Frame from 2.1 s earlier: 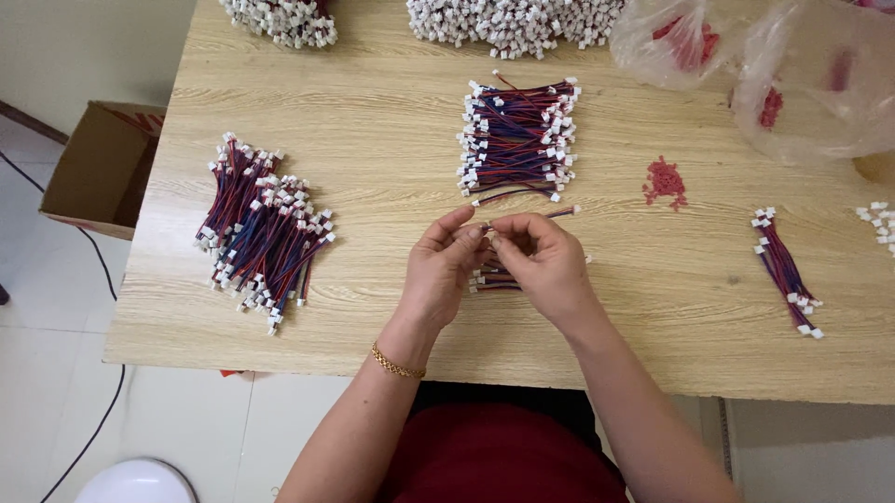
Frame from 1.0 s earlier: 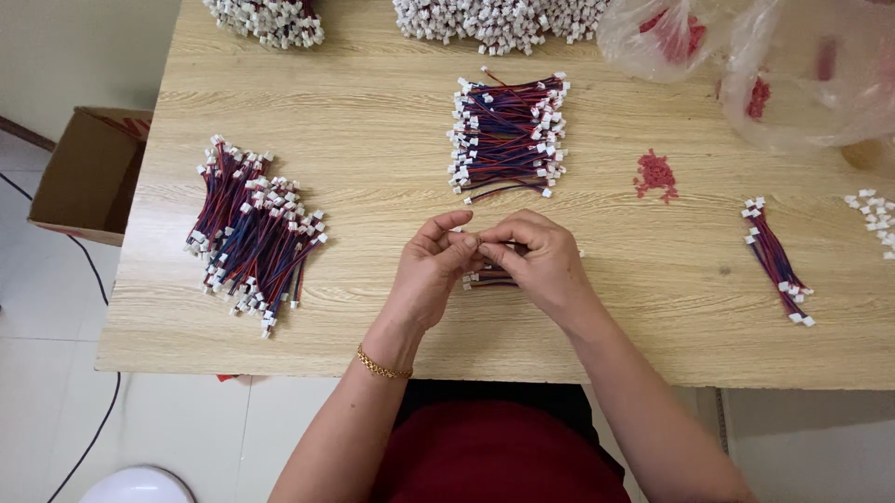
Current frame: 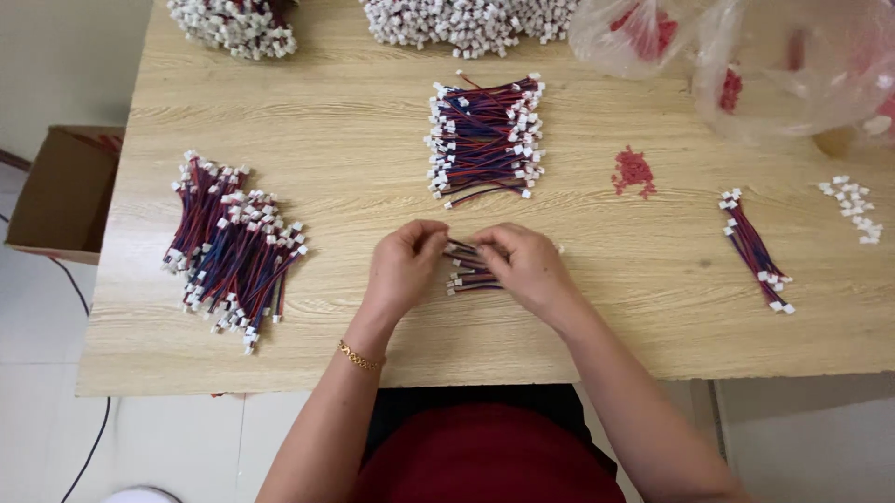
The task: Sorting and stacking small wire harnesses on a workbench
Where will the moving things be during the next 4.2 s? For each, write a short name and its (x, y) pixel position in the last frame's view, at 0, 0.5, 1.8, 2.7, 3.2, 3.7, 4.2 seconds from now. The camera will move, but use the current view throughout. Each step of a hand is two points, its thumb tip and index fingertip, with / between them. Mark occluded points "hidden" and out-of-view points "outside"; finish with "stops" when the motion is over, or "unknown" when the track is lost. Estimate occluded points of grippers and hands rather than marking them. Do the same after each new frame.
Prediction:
red and blue wire harness: (485, 189) (484, 192) (482, 213) (463, 228) (475, 236) (488, 242) (480, 245)
left hand: (445, 238)/(446, 228) (449, 212)/(444, 201) (451, 228)/(447, 214) (450, 229)/(441, 208) (456, 235)/(446, 209) (457, 238)/(446, 205) (451, 225)/(449, 207)
right hand: (486, 248)/(474, 240) (622, 208)/(619, 196) (587, 209)/(591, 204) (463, 230)/(459, 222) (464, 242)/(465, 229) (468, 246)/(465, 235) (468, 242)/(459, 235)

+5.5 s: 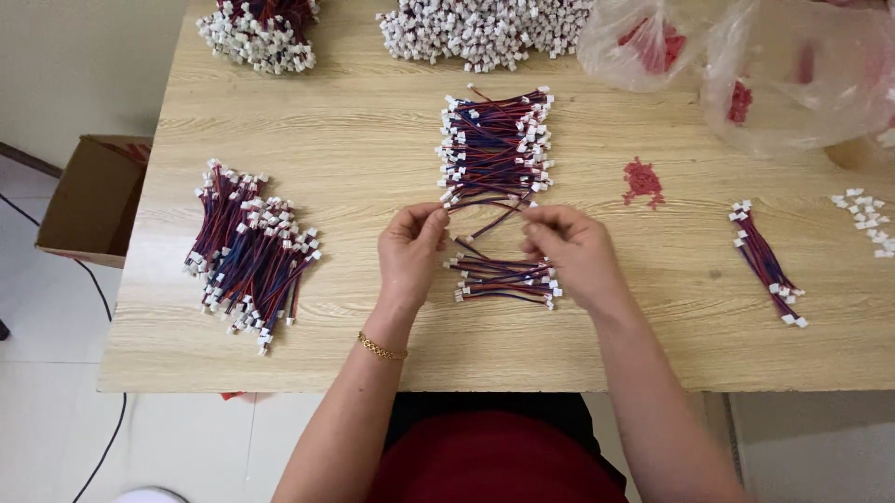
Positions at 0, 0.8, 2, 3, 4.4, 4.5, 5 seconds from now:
red and blue wire harness: (484, 204) (483, 237) (494, 251) (483, 252) (489, 265) stops
left hand: (443, 213)/(441, 208) (468, 232)/(461, 216) (468, 247)/(461, 222) (457, 253)/(456, 241) (450, 235)/(452, 227) (454, 238)/(454, 228) (456, 240)/(458, 231)
right hand: (529, 230)/(528, 216) (485, 238)/(482, 228) (472, 251)/(473, 241) (493, 264)/(487, 253) (627, 216)/(626, 205) (618, 218)/(621, 207) (624, 212)/(625, 206)

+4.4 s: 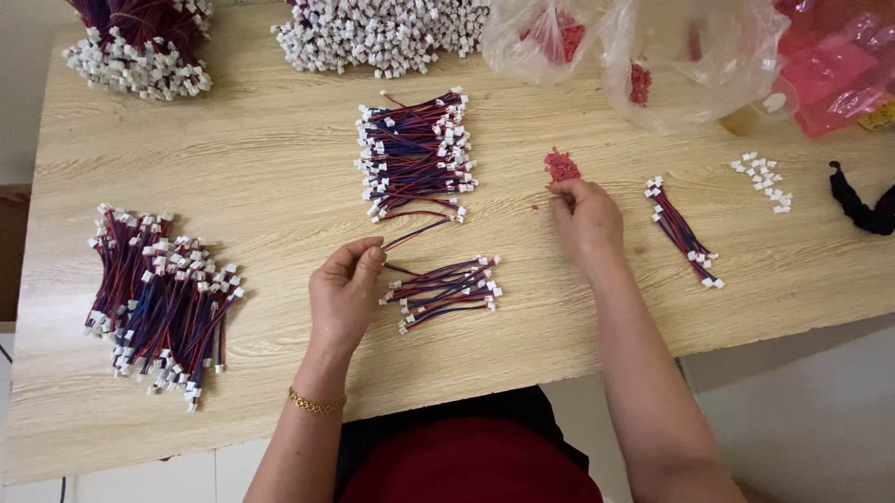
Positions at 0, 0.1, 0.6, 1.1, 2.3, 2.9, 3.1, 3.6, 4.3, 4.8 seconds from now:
right hand: (553, 206)/(550, 195) (544, 209)/(545, 198) (549, 202)/(550, 197) (560, 198)/(561, 195) (560, 193)/(556, 184) (556, 210)/(554, 199) (547, 212)/(545, 201) (554, 208)/(555, 203) (534, 208)/(538, 205) (450, 252)/(453, 241)

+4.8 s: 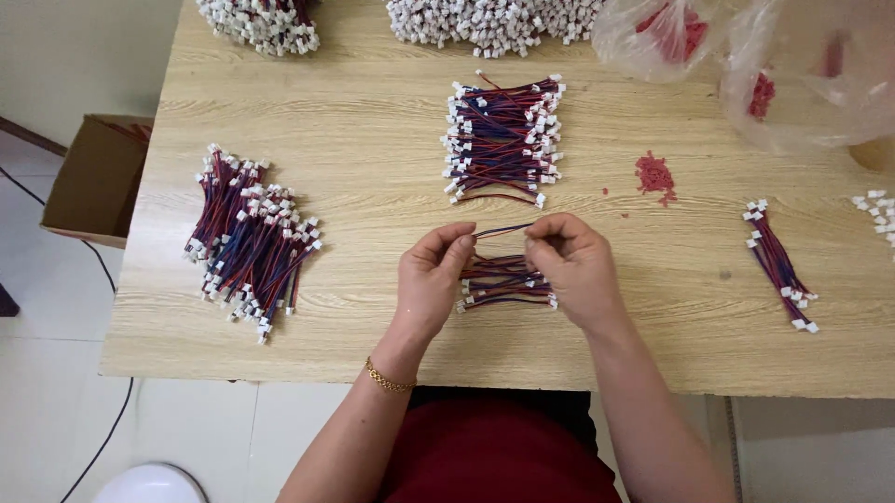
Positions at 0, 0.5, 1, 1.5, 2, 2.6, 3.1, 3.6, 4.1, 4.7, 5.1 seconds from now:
red and blue wire harness: (503, 229) (512, 225) (504, 251) (509, 259) (510, 259) (507, 261) (507, 261) hidden hidden hidden hidden
red and blue wire harness: (498, 196) (498, 196) (498, 196) (498, 196) (498, 196) (500, 198) (500, 198) (480, 221) (496, 234) (500, 247) (506, 248)
left hand: (468, 238)/(472, 226) (466, 240)/(458, 218) (471, 250)/(462, 222) (467, 251)/(460, 221) (476, 257)/(474, 227) (455, 213)/(451, 202) (458, 206)/(453, 200) (464, 234)/(456, 219) (463, 235)/(462, 221) (472, 247)/(466, 225) (469, 245)/(464, 225)
right hand: (526, 243)/(530, 232) (482, 243)/(480, 234) (478, 248)/(473, 239) (476, 257)/(475, 249) (486, 259)/(480, 249) (625, 219)/(634, 210) (594, 227)/(595, 217) (500, 233)/(495, 230) (484, 237)/(482, 227) (480, 251)/(481, 240) (475, 248)/(479, 239)

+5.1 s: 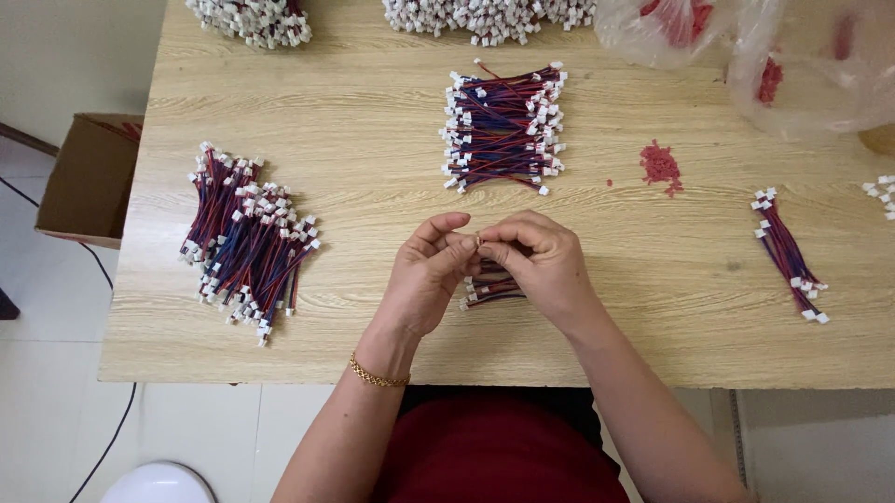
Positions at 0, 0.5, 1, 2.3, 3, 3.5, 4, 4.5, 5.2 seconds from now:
red and blue wire harness: hidden hidden hidden (493, 178) (509, 208) (522, 215) (520, 219) (500, 228) (494, 230)
left hand: (470, 243)/(465, 222) (476, 246)/(471, 224) (480, 256)/(479, 230) (451, 192)/(447, 182) (465, 222)/(466, 214) (472, 227)/(474, 218) (480, 231)/(483, 223) (470, 227)/(475, 222) (467, 226)/(471, 218)
right hand: (477, 246)/(480, 237) (488, 251)/(485, 240) (490, 256)/(480, 246) (649, 184)/(654, 188) (507, 231)/(506, 220) (500, 241)/(494, 224) (505, 240)/(507, 227) (508, 235)/(505, 226) (492, 243)/(492, 227)

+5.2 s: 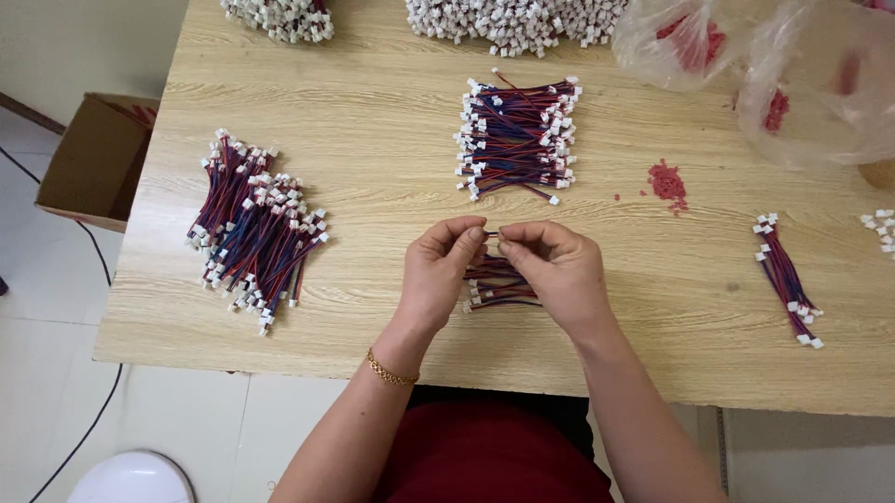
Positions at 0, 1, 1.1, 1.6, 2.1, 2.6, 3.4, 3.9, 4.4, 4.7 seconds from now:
red and blue wire harness: (503, 235) (519, 249) (519, 252) (520, 253) (518, 257) (523, 259) (513, 256) (519, 261) stops
left hand: (478, 229)/(482, 221) (489, 240)/(486, 219) (484, 238)/(481, 219) (483, 240)/(479, 221) (487, 246)/(486, 224) (490, 244)/(488, 222) (488, 247)/(492, 232) (474, 212)/(472, 200) (481, 200)/(475, 192) (474, 194)/(471, 186)
right hand: (502, 247)/(504, 231) (492, 253)/(496, 237) (488, 252)/(491, 238) (493, 253)/(493, 239) (488, 259)/(490, 242) (496, 253)/(501, 243) (538, 241)/(534, 224) (643, 198)/(650, 194) (610, 229)/(617, 213) (562, 230)/(566, 214)

